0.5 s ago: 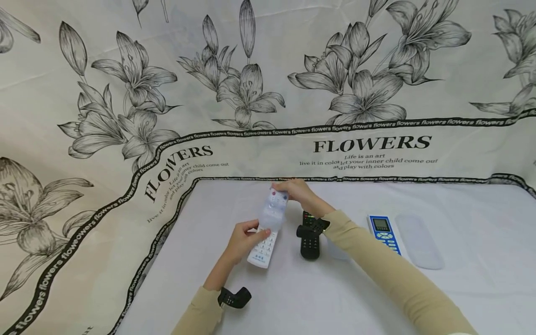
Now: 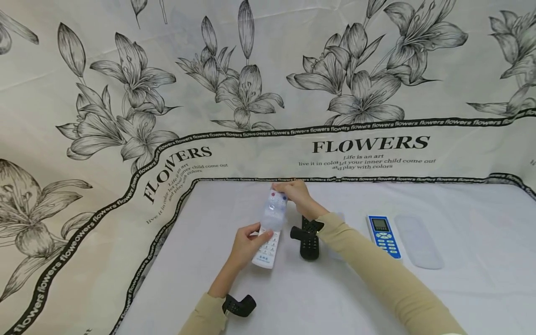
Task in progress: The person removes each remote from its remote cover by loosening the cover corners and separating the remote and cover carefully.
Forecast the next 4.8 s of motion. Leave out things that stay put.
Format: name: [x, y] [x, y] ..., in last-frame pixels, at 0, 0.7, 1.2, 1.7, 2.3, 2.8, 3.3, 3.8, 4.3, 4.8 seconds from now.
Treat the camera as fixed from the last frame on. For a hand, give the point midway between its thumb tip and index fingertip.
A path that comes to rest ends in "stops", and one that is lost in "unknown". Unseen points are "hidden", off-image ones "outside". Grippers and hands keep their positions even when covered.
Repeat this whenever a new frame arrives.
right hand: [282, 186] [286, 181] [280, 184] [284, 187] [285, 184] [285, 180] [284, 181] [272, 188] [275, 186] [278, 182]

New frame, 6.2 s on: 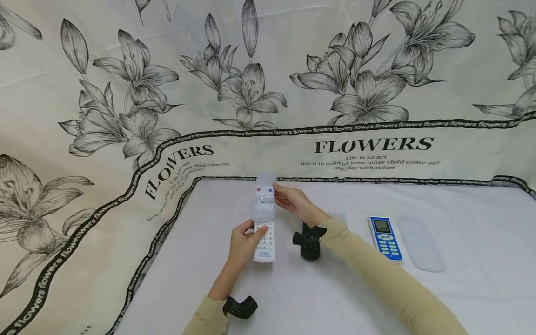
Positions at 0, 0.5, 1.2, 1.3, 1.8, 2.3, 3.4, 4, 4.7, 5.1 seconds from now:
white remote control: [265, 224] [269, 225] [270, 227] [270, 228] [270, 230] [268, 231] [272, 234] [275, 234] [271, 233] [273, 228]
translucent silicone remote cover: [265, 198] [268, 198] [270, 200] [269, 200] [269, 201] [271, 201] [277, 204] [279, 203] [275, 198] [275, 194]
left hand: [273, 223] [277, 223] [278, 226] [279, 227] [278, 229] [277, 230] [281, 234] [283, 233] [279, 231] [281, 227]
right hand: [282, 185] [285, 187] [285, 185] [285, 185] [282, 187] [280, 186] [282, 180] [284, 178] [293, 183] [291, 189]

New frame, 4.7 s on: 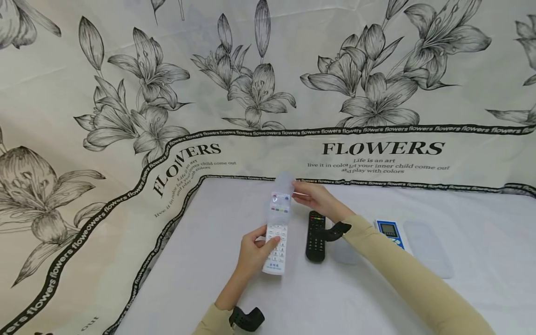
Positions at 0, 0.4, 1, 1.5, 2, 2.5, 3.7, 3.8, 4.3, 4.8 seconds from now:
white remote control: [277, 233] [279, 228] [281, 233] [280, 235] [280, 236] [277, 238] [283, 243] [282, 247] [272, 240] [264, 234]
translucent silicone remote cover: [281, 198] [281, 194] [283, 197] [281, 198] [281, 201] [281, 202] [288, 190] [298, 183] [297, 185] [296, 192]
left hand: [285, 231] [287, 227] [289, 231] [289, 233] [289, 235] [285, 236] [291, 240] [289, 242] [280, 237] [270, 229]
right hand: [300, 184] [297, 189] [297, 189] [295, 190] [293, 190] [288, 192] [301, 176] [307, 171] [308, 170] [308, 175]

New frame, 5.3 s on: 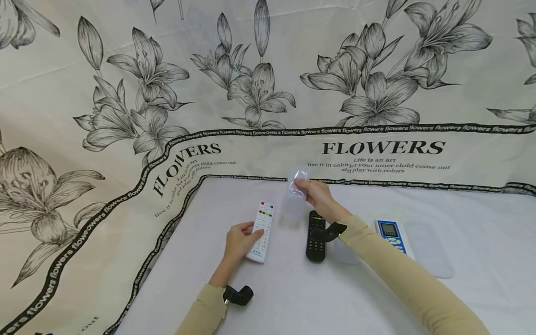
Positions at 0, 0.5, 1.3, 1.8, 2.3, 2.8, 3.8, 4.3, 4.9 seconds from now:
left hand: [267, 226] [263, 223] [287, 218] [287, 220] [284, 221] [287, 219] [282, 218] [278, 218] [280, 221]

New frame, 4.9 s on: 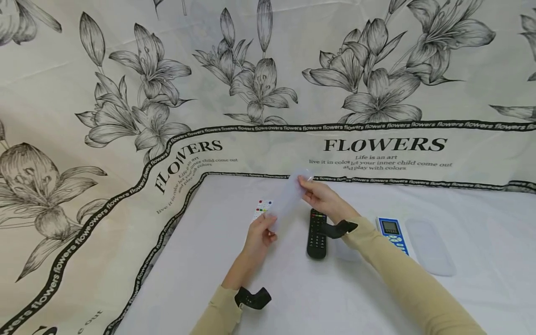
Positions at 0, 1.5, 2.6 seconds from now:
translucent silicone remote cover: [287, 199] [285, 212] hidden
left hand: [282, 218] [283, 230] unknown

